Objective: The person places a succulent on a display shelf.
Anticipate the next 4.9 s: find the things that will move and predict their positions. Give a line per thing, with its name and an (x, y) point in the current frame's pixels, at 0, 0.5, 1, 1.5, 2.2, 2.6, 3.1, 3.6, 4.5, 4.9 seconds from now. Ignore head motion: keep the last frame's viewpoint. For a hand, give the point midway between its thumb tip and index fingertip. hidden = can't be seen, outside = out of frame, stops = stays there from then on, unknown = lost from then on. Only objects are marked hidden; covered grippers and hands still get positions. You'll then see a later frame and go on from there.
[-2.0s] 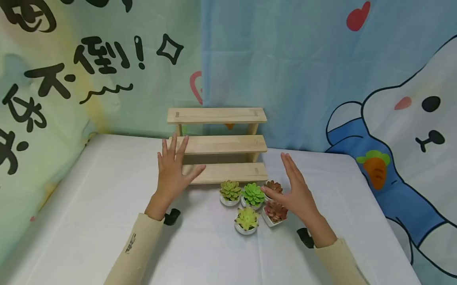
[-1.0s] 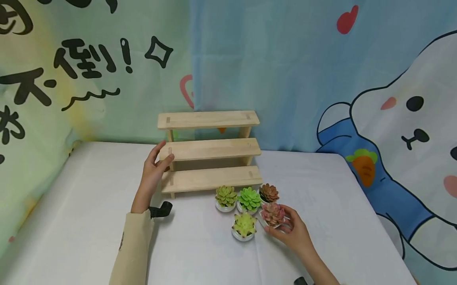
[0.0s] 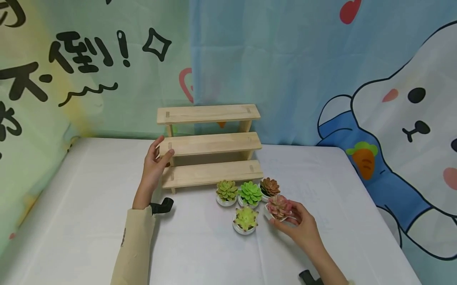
pink succulent in angular white pot: (278, 209) (274, 195) (250, 167) (217, 141) (192, 108) (184, 105) stops
right hand: (289, 205) (284, 191) (262, 164) (232, 140) (207, 109) (202, 105) (203, 106) (226, 112) (283, 159) (286, 176)

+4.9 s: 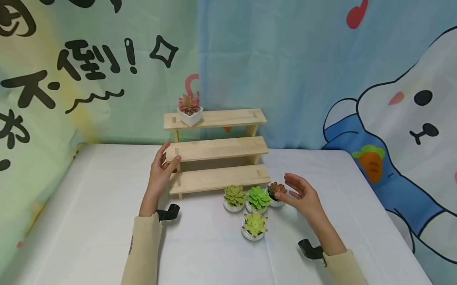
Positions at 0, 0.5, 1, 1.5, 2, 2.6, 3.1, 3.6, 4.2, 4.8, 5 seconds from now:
reddish-brown succulent in round white pot: (276, 194) (278, 194) (279, 196) (286, 193) (277, 175) (261, 141) (235, 117) (222, 108) stops
right hand: (293, 180) (288, 190) (288, 192) (297, 188) (288, 171) (274, 139) (250, 116) (237, 108) (236, 108) (252, 115) (259, 124)

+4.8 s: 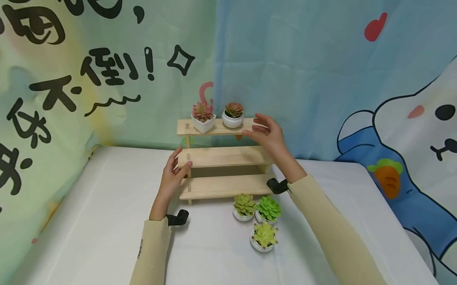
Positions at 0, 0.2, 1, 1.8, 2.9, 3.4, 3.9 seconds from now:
right hand: (264, 123) (271, 132) (280, 198) (280, 229) (277, 231) (278, 236) (283, 234)

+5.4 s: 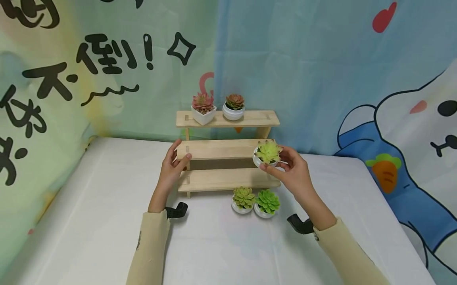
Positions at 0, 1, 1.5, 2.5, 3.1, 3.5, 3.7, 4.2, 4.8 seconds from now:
yellow-green red-tipped succulent in white pot: (267, 155) (262, 108) stops
right hand: (281, 153) (275, 111) (275, 109) (282, 121) (293, 146) (294, 167) (290, 180) (285, 199) (283, 201)

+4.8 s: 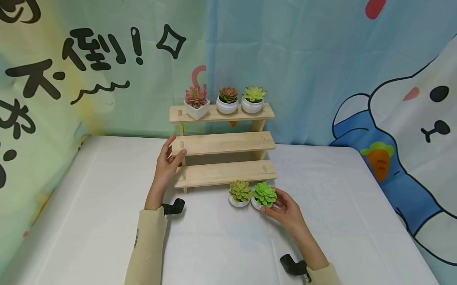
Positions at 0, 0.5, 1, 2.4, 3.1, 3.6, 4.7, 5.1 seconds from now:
bright green succulent in white pot: (264, 196) (264, 197) (270, 198) (236, 139) (202, 133) stops
right hand: (279, 193) (278, 193) (283, 194) (251, 139) (220, 132) (218, 132) (247, 149) (259, 166)

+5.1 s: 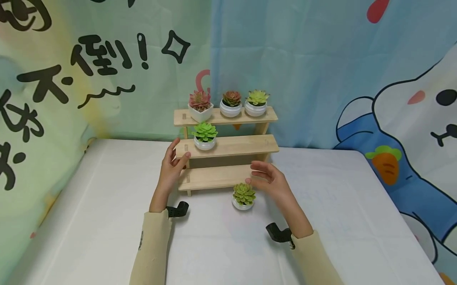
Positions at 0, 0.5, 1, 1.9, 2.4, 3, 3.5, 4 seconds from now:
olive green succulent in white pot: (243, 196) (243, 196) (244, 197) (243, 196) (244, 197) (253, 197) (255, 188) (249, 170)
right hand: (263, 169) (268, 188) (264, 193) (259, 193) (259, 193) (267, 192) (270, 185) (264, 169)

